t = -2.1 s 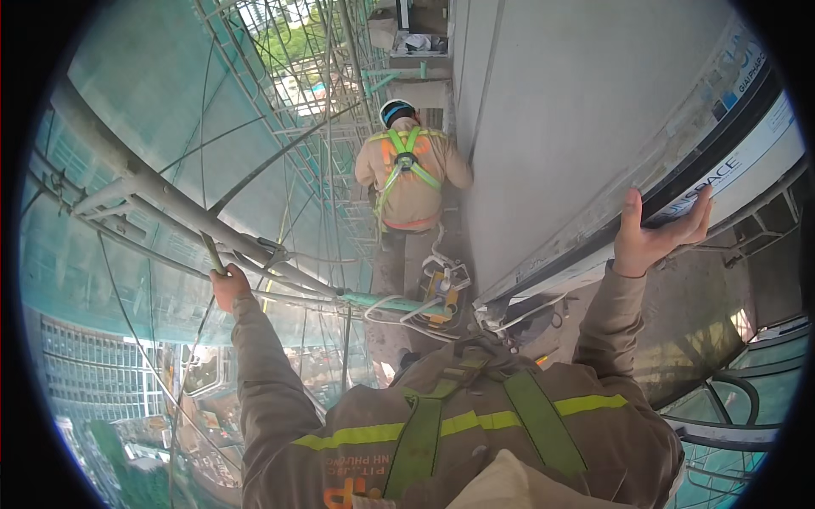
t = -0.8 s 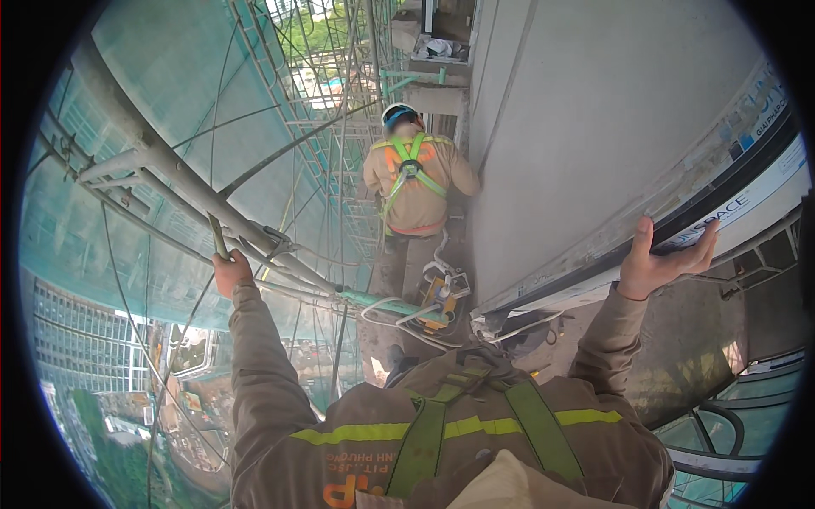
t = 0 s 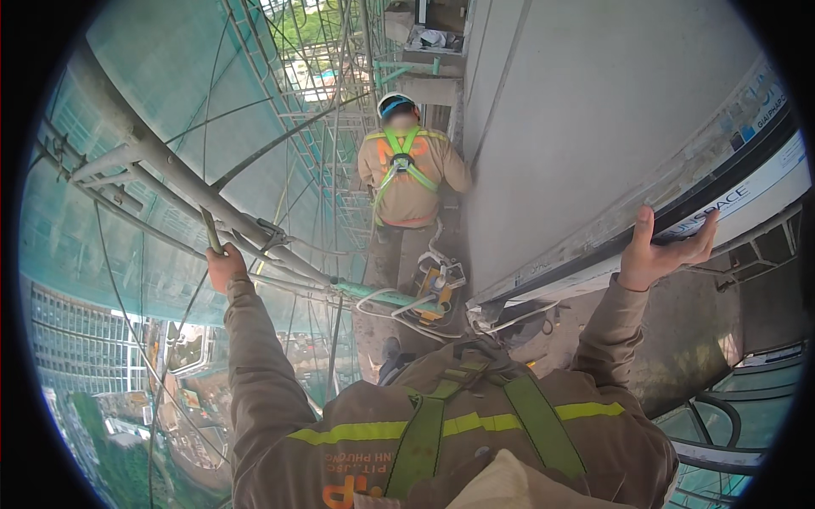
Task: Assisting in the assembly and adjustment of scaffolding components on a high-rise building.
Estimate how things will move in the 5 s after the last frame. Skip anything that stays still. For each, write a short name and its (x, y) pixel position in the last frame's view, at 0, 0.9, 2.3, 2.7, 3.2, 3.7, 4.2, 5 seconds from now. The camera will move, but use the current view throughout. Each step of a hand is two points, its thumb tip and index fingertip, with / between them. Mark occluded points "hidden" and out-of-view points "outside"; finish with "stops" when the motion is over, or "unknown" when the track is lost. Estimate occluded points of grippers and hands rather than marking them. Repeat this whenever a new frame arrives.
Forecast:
right hand: (647, 202)/(718, 213) (647, 202)/(719, 213) (650, 198)/(714, 201) (663, 196)/(707, 199) (662, 193)/(699, 194) (654, 191)/(695, 189) (659, 190)/(703, 193) (656, 189)/(711, 193)

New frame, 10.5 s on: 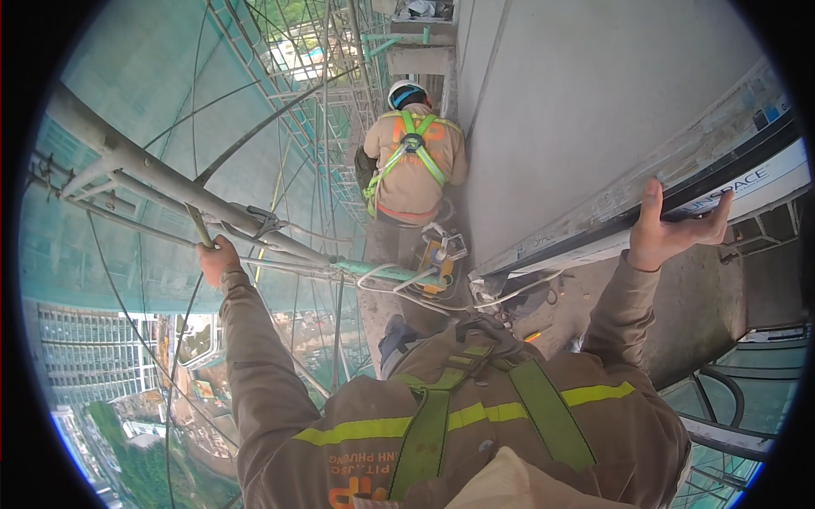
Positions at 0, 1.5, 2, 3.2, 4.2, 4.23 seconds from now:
right hand: (652, 174)/(731, 192) (653, 172)/(732, 193) (656, 172)/(734, 194) (545, 457)/(464, 472) (555, 62)/(534, 41) (550, 59)/(533, 43)

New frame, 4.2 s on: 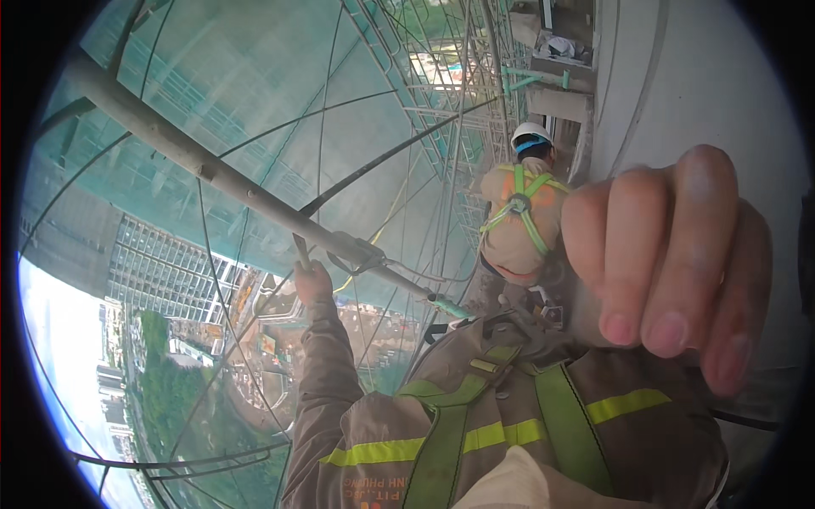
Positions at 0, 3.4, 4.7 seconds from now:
left hand: (316, 265)/(307, 267) outside outside
right hand: (696, 345)/(691, 321) (643, 395)/(636, 391) (690, 438)/(678, 433)

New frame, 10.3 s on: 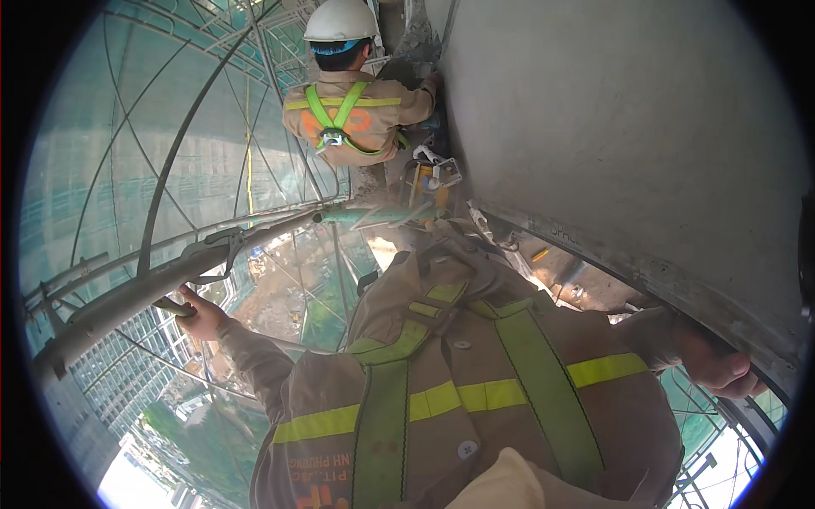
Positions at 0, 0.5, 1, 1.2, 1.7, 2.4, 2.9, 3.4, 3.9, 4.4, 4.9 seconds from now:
right hand: (734, 252)/(763, 330) (734, 271)/(757, 359) (739, 340)/(756, 342) (738, 342)/(755, 340) (740, 331)/(760, 357) (740, 336)/(748, 350) (738, 341)/(757, 342) (732, 340)/(762, 328) (730, 360)/(758, 355) (736, 382)/(763, 377) (740, 373)/(758, 363)

